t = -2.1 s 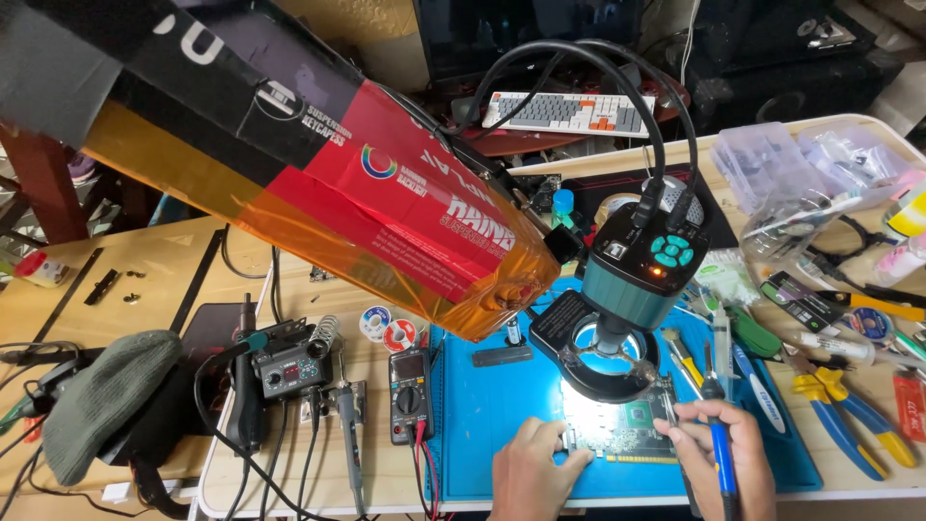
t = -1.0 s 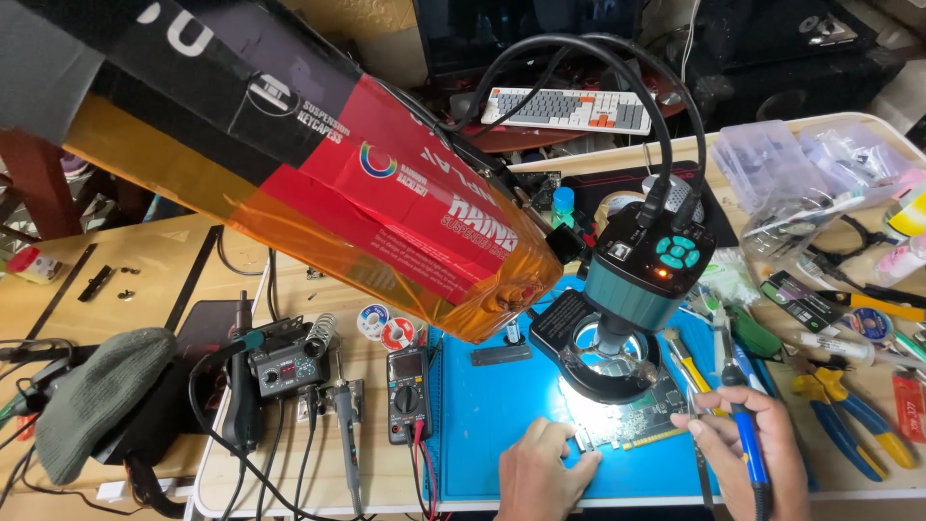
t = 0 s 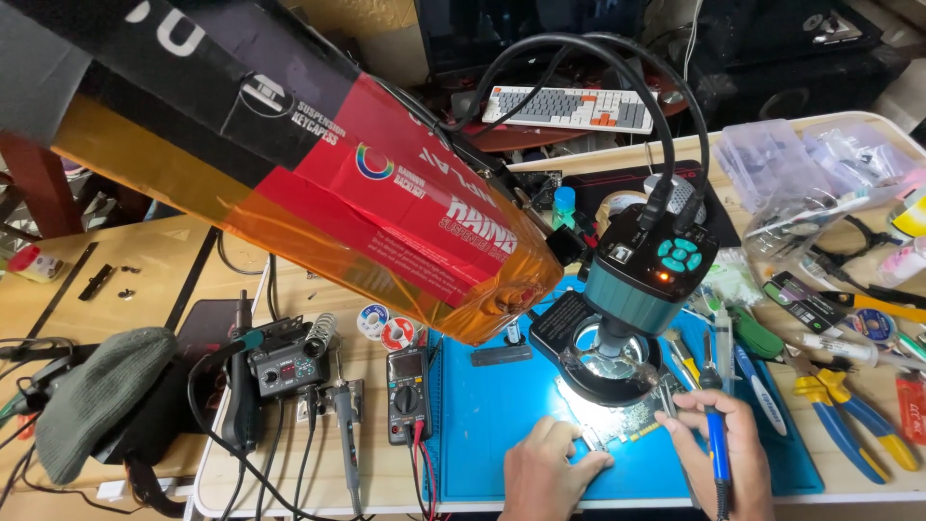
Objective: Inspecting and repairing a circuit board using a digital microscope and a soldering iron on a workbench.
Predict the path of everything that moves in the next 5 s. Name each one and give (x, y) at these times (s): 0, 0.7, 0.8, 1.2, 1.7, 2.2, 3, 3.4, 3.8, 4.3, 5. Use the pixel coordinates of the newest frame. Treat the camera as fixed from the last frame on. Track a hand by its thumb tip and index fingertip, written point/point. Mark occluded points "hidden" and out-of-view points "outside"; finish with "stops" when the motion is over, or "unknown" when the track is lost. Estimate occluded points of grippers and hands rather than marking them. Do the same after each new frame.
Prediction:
blue soldering iron: (716, 440) (715, 447) (715, 448) (717, 451) (710, 439) (704, 422) (703, 420) (692, 415) (695, 412) stops
metal tweezers: (670, 412) (668, 414) (668, 413) (670, 414) (665, 407) (658, 394) (658, 396) (649, 390) hidden hidden (654, 388)
left hand: (609, 458)/(577, 449) (617, 467)/(580, 443) (610, 460)/(581, 440) (611, 457)/(570, 431) (607, 469)/(567, 422) (610, 461)/(565, 416) (562, 421)/(572, 415) (560, 420)/(569, 410) (562, 423)/(573, 414) (561, 423)/(573, 414) (585, 443)/(571, 429)
right hand: (662, 424)/(687, 396) (663, 430)/(686, 404) (662, 431)/(688, 404) (664, 434)/(689, 409) (662, 426)/(677, 398) (656, 410)/(675, 383) (650, 408)/(673, 382) (646, 405)/(666, 380) (644, 404)/(668, 379) (644, 407)/(669, 379) (647, 404)/(676, 379)

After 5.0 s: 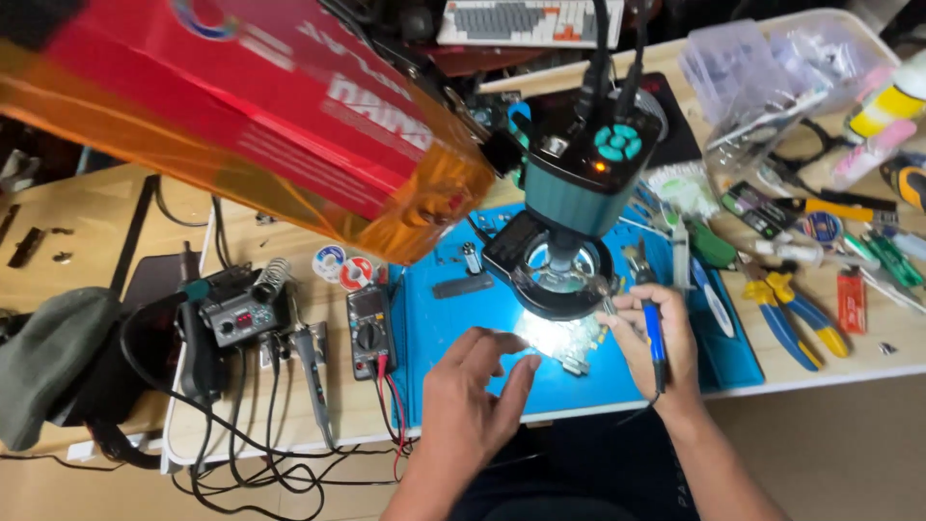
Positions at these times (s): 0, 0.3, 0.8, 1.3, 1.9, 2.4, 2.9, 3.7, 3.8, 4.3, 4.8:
blue soldering iron: (653, 327) (653, 326) (660, 324) (653, 318) (643, 324) (636, 324) (642, 323) (626, 311) stops
metal tweezers: (609, 305) (611, 308) (613, 304) (612, 287) hidden hidden hidden hidden hidden hidden hidden
left hand: (534, 359)/(522, 348) (520, 351)/(522, 317) (526, 340)/(534, 335) (521, 339)/(528, 334) (518, 336)/(526, 323) (518, 340)/(526, 327) (520, 342)/(527, 332) (517, 342)/(521, 328) stops
right hand: (602, 320)/(630, 294) (610, 317)/(632, 291) (615, 316)/(634, 289) (607, 311)/(625, 281) (597, 319)/(615, 292) (601, 322)/(611, 294) (602, 319)/(617, 286) (583, 308)/(598, 276) stops

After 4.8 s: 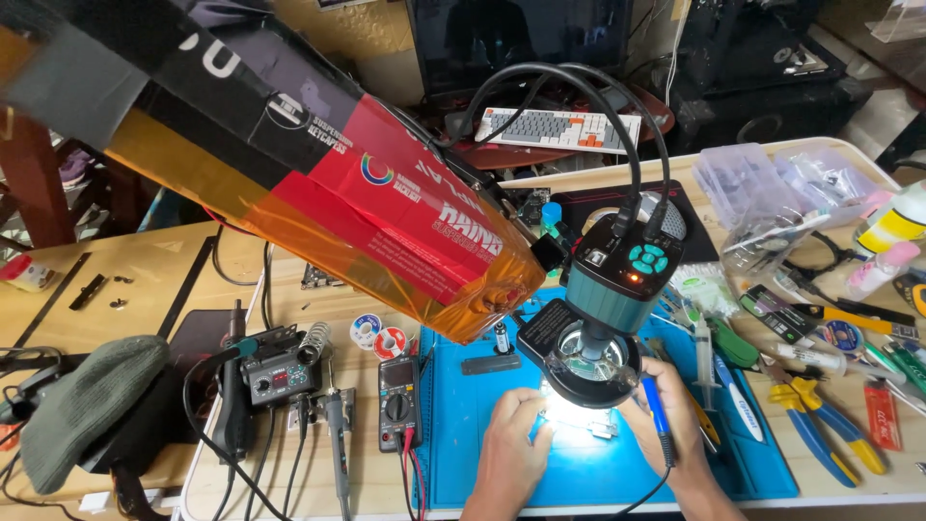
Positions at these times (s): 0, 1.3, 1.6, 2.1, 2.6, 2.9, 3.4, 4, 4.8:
blue soldering iron: (654, 401) (676, 443) (680, 453) (697, 460) (686, 455) (686, 462) stops
metal tweezers: hidden (628, 459) (637, 474) (554, 419) (550, 418) (551, 420) (539, 422) (550, 421) (551, 419)
left hand: (546, 426)/(547, 402) (642, 490)/(645, 469) (651, 493)/(649, 481) (583, 410)/(571, 399) (570, 406)/(558, 389) (568, 407)/(566, 388) (560, 410)/(552, 392) (564, 401)/(559, 392) (558, 403)/(562, 406)
right hand: (610, 392)/(625, 362) (637, 439)/(649, 409) (639, 449)/(653, 419) (661, 431)/(659, 420) (654, 427)/(649, 411) (654, 433)/(650, 415) (652, 437)/(649, 419) stops

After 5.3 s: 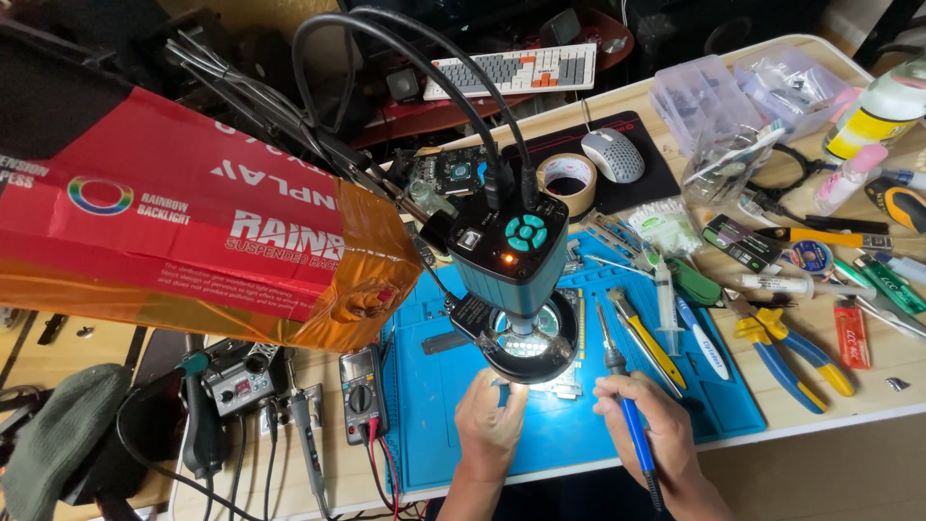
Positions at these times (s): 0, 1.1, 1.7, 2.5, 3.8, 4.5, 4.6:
left hand: (511, 374)/(511, 390) (508, 376)/(508, 370) (514, 380)/(508, 369) (509, 380)/(505, 374) stops

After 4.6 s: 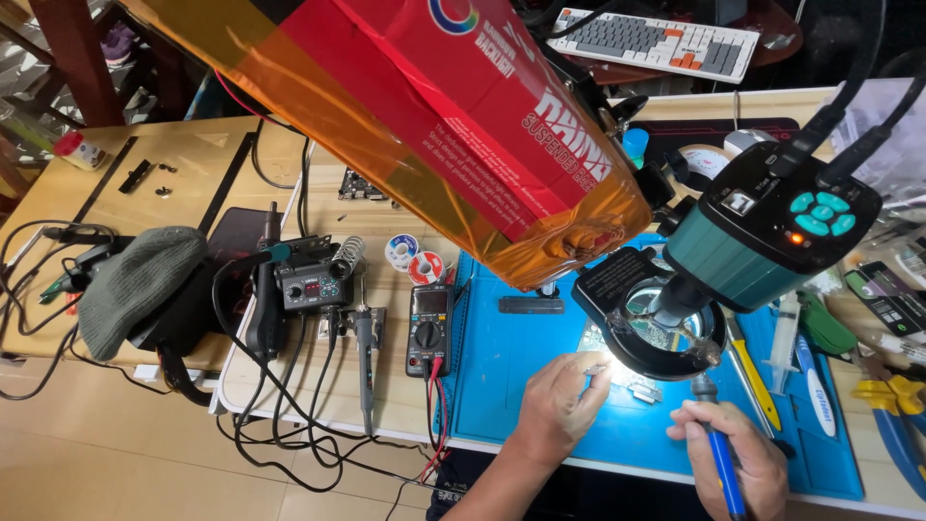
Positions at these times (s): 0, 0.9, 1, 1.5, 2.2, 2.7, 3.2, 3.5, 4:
blue soldering iron: (722, 460) (726, 459) (729, 462) (755, 465) (760, 443) (768, 445) (770, 448) (765, 446) (762, 445)
metal tweezers: (589, 384) (586, 378) (584, 371) (548, 380) (580, 362) (568, 348) (579, 347) (582, 351) (587, 352)
left hand: (606, 367)/(604, 357) (610, 370)/(605, 354) (603, 373)/(595, 352) (562, 387)/(558, 357) (597, 363)/(589, 346) (596, 356)/(586, 344) (594, 356)/(598, 338) (600, 360)/(600, 341) (603, 363)/(595, 360)
right hand: (684, 425)/(685, 403) (686, 423)/(688, 403) (690, 426)/(690, 403) (717, 424)/(718, 399) (709, 404)/(704, 393) (712, 405)/(701, 401) (716, 418)/(710, 410) stops

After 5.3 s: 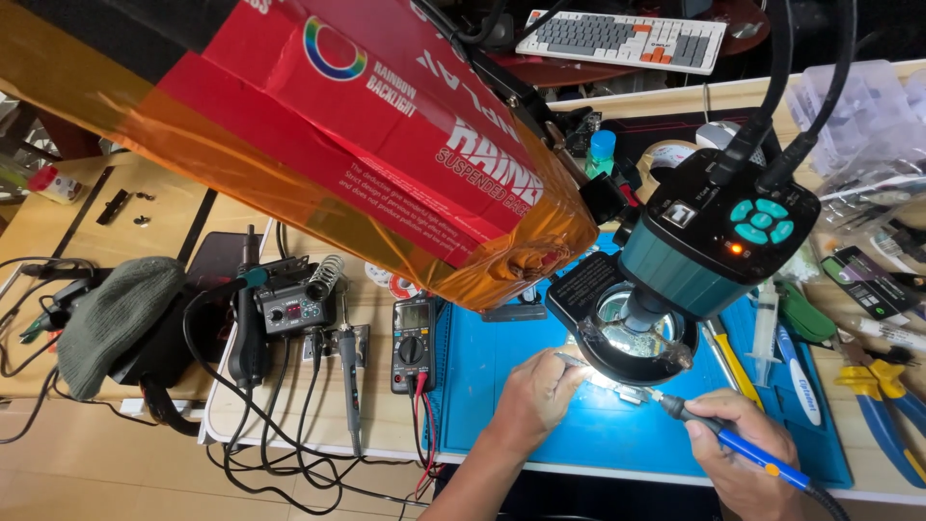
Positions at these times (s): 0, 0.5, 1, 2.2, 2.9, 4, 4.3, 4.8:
left hand: (581, 372)/(571, 376) (581, 370)/(570, 377) (580, 372)/(569, 378) (579, 372)/(567, 382) (577, 371)/(562, 383) (579, 366)/(558, 388) stops

